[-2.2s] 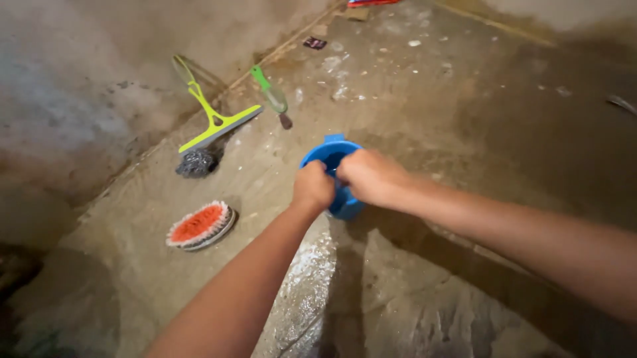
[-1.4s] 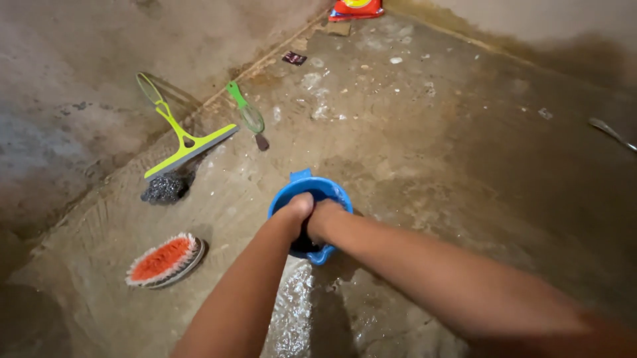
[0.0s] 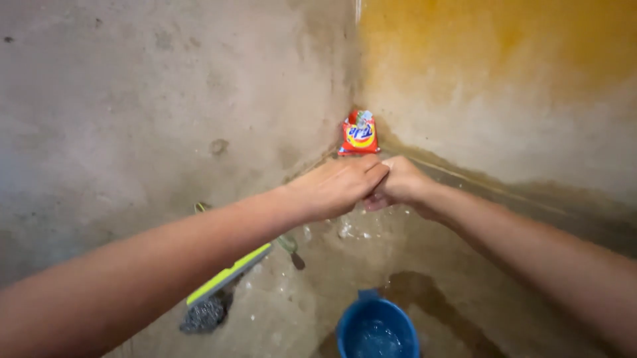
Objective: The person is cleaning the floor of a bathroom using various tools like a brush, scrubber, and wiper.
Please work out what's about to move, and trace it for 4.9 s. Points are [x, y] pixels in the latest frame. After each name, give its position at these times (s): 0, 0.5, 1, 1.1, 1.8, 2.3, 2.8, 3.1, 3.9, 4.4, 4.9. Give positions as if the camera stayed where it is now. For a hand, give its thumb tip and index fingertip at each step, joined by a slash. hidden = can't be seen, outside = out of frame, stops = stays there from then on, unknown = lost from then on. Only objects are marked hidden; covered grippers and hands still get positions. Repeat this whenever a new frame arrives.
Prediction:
Tide detergent bag: [358, 133] [358, 133] [358, 133] [358, 133] [358, 133] [391, 115] [377, 126] [352, 144] [178, 261] [118, 302] [111, 323]
steel wool scrubber: [204, 315] [204, 315] [204, 315] [204, 315] [204, 315] [204, 315] [204, 315] [204, 315] [204, 315] [204, 315] [192, 277]
left hand: [363, 191]/[374, 180] [330, 172]/[323, 163] [334, 139]/[332, 137] [337, 134]/[334, 132] [357, 126]/[354, 117] [353, 139]/[348, 131] [349, 143]/[343, 133] [325, 145]/[321, 117] [134, 243]/[137, 241] [69, 294]/[70, 293] [159, 280]/[136, 260]
right hand: [369, 196]/[356, 186] [337, 162]/[332, 167] [372, 134]/[372, 138] [375, 135]/[375, 141] [395, 124]/[393, 105] [395, 123]/[413, 109] [387, 127]/[392, 131] [358, 135]/[359, 136] [193, 233]/[193, 234] [179, 282]/[166, 265] [193, 267]/[193, 265]

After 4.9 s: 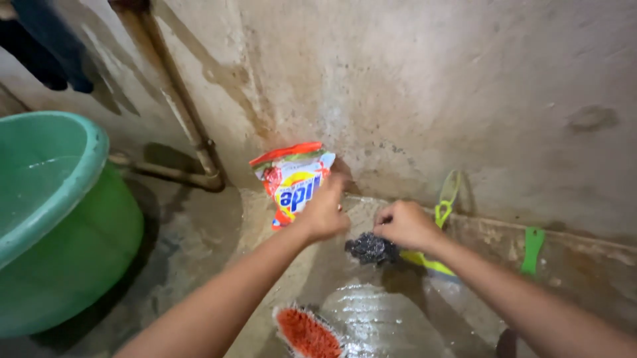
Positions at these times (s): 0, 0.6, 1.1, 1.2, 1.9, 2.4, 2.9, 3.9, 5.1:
steel wool scrubber: [371, 249] [373, 214] [352, 255] [347, 263] stops
lime-green squeegee: [438, 234] [438, 234] [438, 234] [438, 234] [440, 259] [451, 262] [443, 240] [374, 241] [401, 246]
small dark clump of debris: hidden hidden hidden hidden [453, 272] [457, 281] [452, 277] [428, 256] [460, 229]
left hand: [345, 215]/[344, 181] [379, 229]/[372, 215] [341, 233]/[326, 196] [385, 256]/[388, 212] [453, 233]/[439, 218] [465, 253]/[463, 238] [451, 228]/[442, 225] [372, 223]/[362, 222] [428, 219]/[430, 194]
right hand: [377, 231]/[378, 228] [390, 239]/[390, 249] [452, 230]/[445, 242] [464, 215]/[455, 227] [454, 282]/[452, 277] [475, 294]/[465, 281] [466, 292]/[462, 277] [459, 269]/[453, 263] [479, 225]/[482, 218]

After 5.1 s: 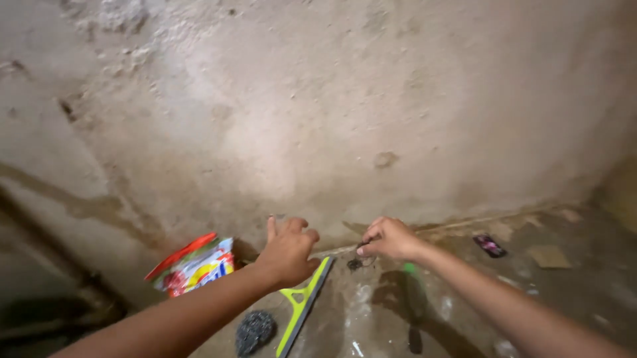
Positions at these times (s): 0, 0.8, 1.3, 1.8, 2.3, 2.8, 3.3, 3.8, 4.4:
small dark clump of debris: [358, 259] outside hidden hidden hidden hidden hidden hidden hidden
left hand: [315, 265]/[313, 241] outside unknown
right hand: [361, 254]/[364, 247] outside unknown

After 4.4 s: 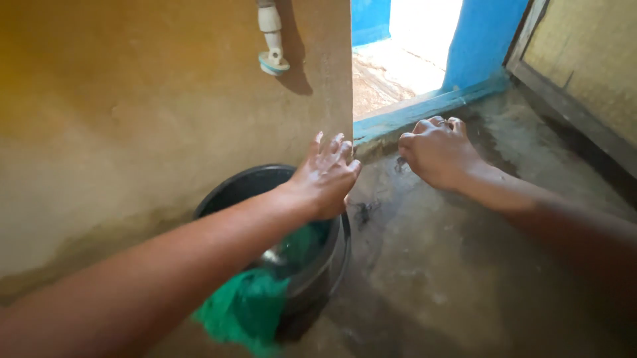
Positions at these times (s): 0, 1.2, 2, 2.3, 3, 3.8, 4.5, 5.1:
left hand: [339, 199]/[350, 162] outside outside outside outside outside outside outside
right hand: [403, 154]/[405, 151] outside outside outside outside outside outside outside

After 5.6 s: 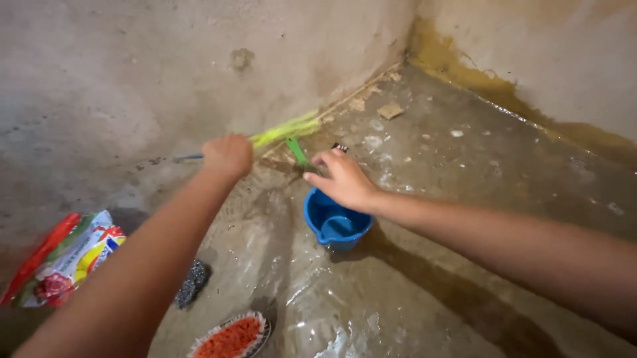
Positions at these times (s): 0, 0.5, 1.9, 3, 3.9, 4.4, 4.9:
lime-green squeegee: [269, 136] [379, 92] [478, 107] [516, 148] [461, 111] [537, 115] [524, 102]
tan cardboard scrap: [390, 110] [390, 110] [390, 110] [390, 110] [390, 110] [390, 110] [448, 122]
left hand: [242, 154]/[243, 154] [391, 101]/[392, 104] [415, 164]/[411, 148] [420, 163]/[422, 161] [415, 147]/[410, 133] [442, 161]/[440, 154] [476, 183]/[471, 177]
right hand: [309, 177]/[315, 164] [388, 130]/[390, 106] [482, 132]/[470, 121] [505, 184]/[503, 183] [437, 149]/[437, 150] [515, 150]/[518, 146] [490, 125]/[491, 124]

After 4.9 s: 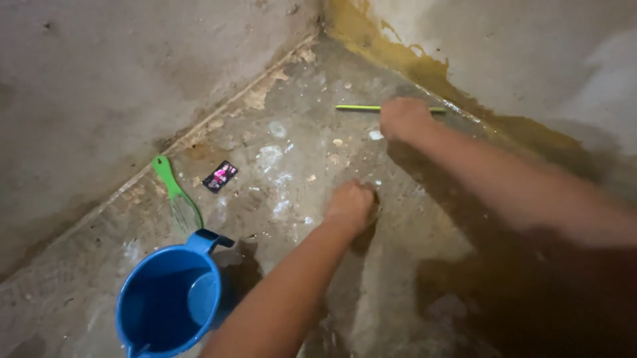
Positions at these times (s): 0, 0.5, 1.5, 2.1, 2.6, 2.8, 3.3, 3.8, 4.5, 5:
lime-green squeegee: [390, 109] [391, 254] [307, 293] [310, 301] [308, 332] stops
oval scrub brush with orange and white bristles: hidden hidden hidden outside outside outside outside outside outside [335, 72]
tan cardboard scrap: [339, 196] [322, 177] [245, 175] [345, 297] outside outside hidden hidden hidden hidden
left hand: [368, 205]/[366, 196] [334, 179]/[316, 175] [278, 160]/[274, 164] [338, 227]/[337, 229] [353, 269]/[350, 259] [336, 278]/[334, 262] [80, 318]/[119, 281] outside [75, 155]/[110, 147] [317, 83]/[312, 79]
right hand: [388, 126]/[392, 123] [380, 224]/[392, 229] [351, 240]/[359, 234] [346, 254]/[330, 219] [410, 308]/[410, 290] [357, 304]/[366, 289] [118, 298]/[119, 283] [125, 309]/[125, 286] [15, 134]/[68, 52] [325, 70]/[333, 56]

